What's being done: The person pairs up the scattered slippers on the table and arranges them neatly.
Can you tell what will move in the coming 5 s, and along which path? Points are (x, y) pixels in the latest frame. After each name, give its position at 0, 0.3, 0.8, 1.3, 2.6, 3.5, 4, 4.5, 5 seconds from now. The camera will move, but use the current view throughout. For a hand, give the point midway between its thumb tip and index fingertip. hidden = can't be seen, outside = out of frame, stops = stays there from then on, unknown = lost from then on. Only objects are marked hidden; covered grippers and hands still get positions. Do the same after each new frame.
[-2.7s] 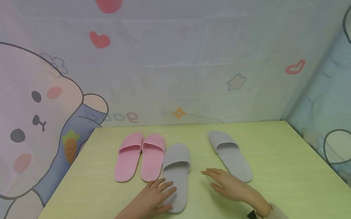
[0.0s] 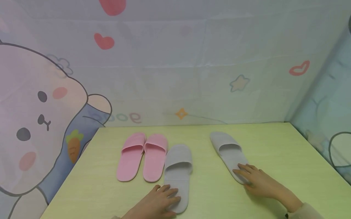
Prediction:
gray slipper: (178, 178) (178, 178) (178, 178) (178, 177) (178, 174) (179, 171) (179, 169) (179, 167) (179, 165)
gray slipper: (233, 157) (232, 157) (232, 157) (231, 158) (228, 162) (226, 165) (224, 165) (221, 165) (217, 163)
left hand: (177, 200) (177, 200) (177, 200) (177, 200) (178, 196) (178, 192) (179, 190) (179, 186) (180, 184)
right hand: (234, 173) (235, 173) (235, 173) (234, 174) (231, 180) (227, 183) (224, 184) (221, 184) (216, 182)

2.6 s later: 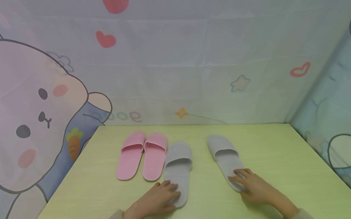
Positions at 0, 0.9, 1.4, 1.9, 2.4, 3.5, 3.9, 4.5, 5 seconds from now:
gray slipper: (178, 173) (178, 170) (179, 168) (179, 166) (179, 164) (179, 163) stops
gray slipper: (228, 162) (226, 165) (223, 165) (221, 165) (217, 163) (210, 162) (208, 161) stops
left hand: (177, 195) (178, 191) (178, 189) (179, 186) (179, 184) (179, 182) stops
right hand: (230, 180) (226, 183) (223, 184) (220, 183) (215, 182) (207, 180) (204, 180) (201, 179) (200, 178)

